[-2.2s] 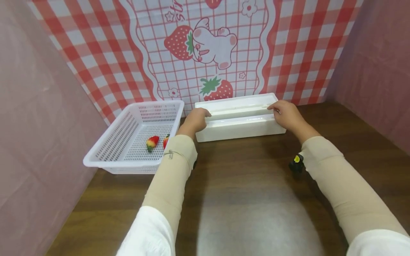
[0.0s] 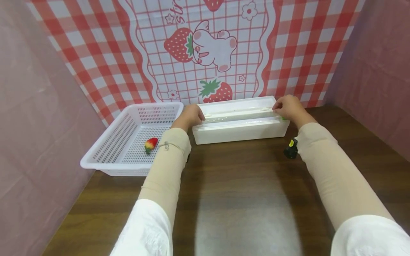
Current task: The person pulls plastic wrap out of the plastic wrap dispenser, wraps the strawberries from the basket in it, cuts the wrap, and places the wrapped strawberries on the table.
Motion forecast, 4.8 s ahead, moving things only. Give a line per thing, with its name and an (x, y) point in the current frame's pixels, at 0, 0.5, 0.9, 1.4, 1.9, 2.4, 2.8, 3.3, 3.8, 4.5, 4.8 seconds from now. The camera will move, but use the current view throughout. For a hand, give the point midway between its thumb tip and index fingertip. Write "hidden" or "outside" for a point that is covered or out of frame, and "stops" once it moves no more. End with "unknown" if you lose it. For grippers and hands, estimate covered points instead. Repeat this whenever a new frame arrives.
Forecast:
clear plastic wrap sheet: (240, 119) (240, 118) (239, 116) (239, 114) (240, 112) (240, 109) (240, 107) (240, 103) (240, 101) (241, 97) (241, 94)
left hand: (205, 122) (206, 116) (204, 113) (203, 109) (201, 105) (201, 100) (200, 96) (200, 91) (198, 85) (197, 74) (197, 70)
right hand: (277, 110) (279, 105) (279, 103) (280, 100) (282, 96) (283, 90) (285, 87) (287, 80) (288, 74) (292, 63) (292, 59)

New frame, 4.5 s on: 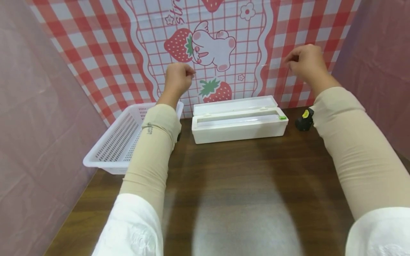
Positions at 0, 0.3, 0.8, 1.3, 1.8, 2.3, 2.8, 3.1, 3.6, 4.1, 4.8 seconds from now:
clear plastic wrap sheet: (240, 95) (240, 92) (239, 89) (240, 86) (240, 82) (241, 79) (242, 80) (244, 88) (249, 118) (248, 150) (245, 165)
left hand: (197, 74) (197, 70) (194, 63) (194, 56) (191, 50) (189, 44) (186, 50) (183, 60) (190, 117) (199, 178) (205, 203)
right hand: (290, 62) (290, 58) (293, 48) (296, 41) (299, 33) (302, 25) (307, 29) (319, 44) (338, 108) (328, 170) (304, 200)

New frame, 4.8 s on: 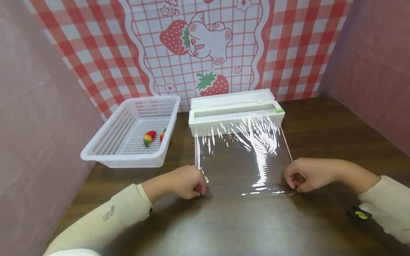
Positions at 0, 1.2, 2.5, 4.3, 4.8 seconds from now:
left hand: (203, 193) (207, 183) (165, 121) unknown
right hand: (299, 188) (282, 179) (274, 175) (270, 172) (271, 172)

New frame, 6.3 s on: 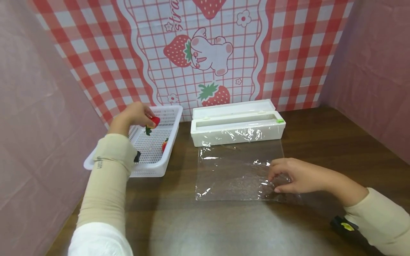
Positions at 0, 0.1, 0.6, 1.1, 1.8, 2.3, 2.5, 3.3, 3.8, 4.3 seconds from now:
clear plastic wrap sheet: (242, 165) (242, 165) (241, 165) (241, 165) (242, 163) (247, 161) (250, 161) (251, 161) (251, 161) (242, 165)
red and yellow strawberry: (152, 122) (154, 122) (168, 122) (187, 133) (227, 164) (241, 173) (244, 174) (246, 180) stops
left hand: (160, 122) (161, 121) (175, 123) (195, 136) (231, 164) (245, 173) (248, 174) (249, 179) (249, 178) (212, 200)
right hand: (274, 186) (274, 187) (274, 188) (275, 189) (273, 190) (273, 191) (274, 191) (274, 192) (275, 192) (295, 203)

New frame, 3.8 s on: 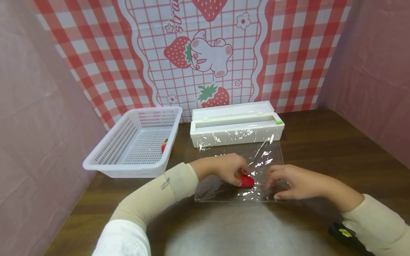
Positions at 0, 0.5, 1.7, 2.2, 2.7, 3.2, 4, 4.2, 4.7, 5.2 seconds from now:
clear plastic wrap sheet: (250, 162) (241, 166) (241, 161) (241, 159) (240, 159) (240, 160) (241, 159) (241, 157) stops
red and yellow strawberry: (245, 181) (242, 180) (242, 180) (242, 180) (242, 180) (242, 180) (243, 181) (243, 180) (243, 177) (243, 171)
left hand: (248, 178) (211, 201) (200, 183) (200, 175) (202, 175) (201, 178) (236, 181) (238, 181) (242, 175) (241, 166)
right hand: (274, 193) (293, 204) (293, 188) (291, 177) (289, 177) (290, 181) (253, 185) (253, 184) (252, 176) (251, 167)

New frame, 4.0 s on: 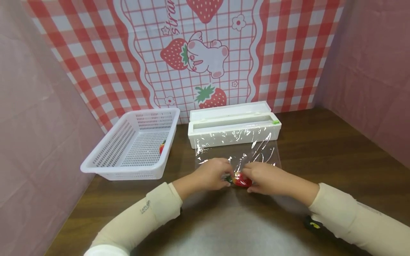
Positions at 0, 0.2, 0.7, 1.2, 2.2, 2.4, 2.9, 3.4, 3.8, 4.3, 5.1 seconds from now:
clear plastic wrap sheet: (238, 159) (239, 157) (239, 157) (239, 155) (238, 148) (238, 147) (236, 144) (237, 144) (238, 144) (242, 144) (254, 144)
red and yellow strawberry: (241, 181) (241, 180) (241, 177) (241, 171) (239, 163) (240, 161) (240, 153) (239, 152) stops
left hand: (234, 181) (236, 181) (240, 175) (239, 166) (237, 166) (238, 162) (236, 152) (237, 148) (237, 148) (237, 145) (265, 128)
right hand: (251, 185) (251, 183) (250, 175) (249, 167) (247, 163) (247, 160) (244, 147) (247, 148) (247, 149) (262, 133) (275, 123)

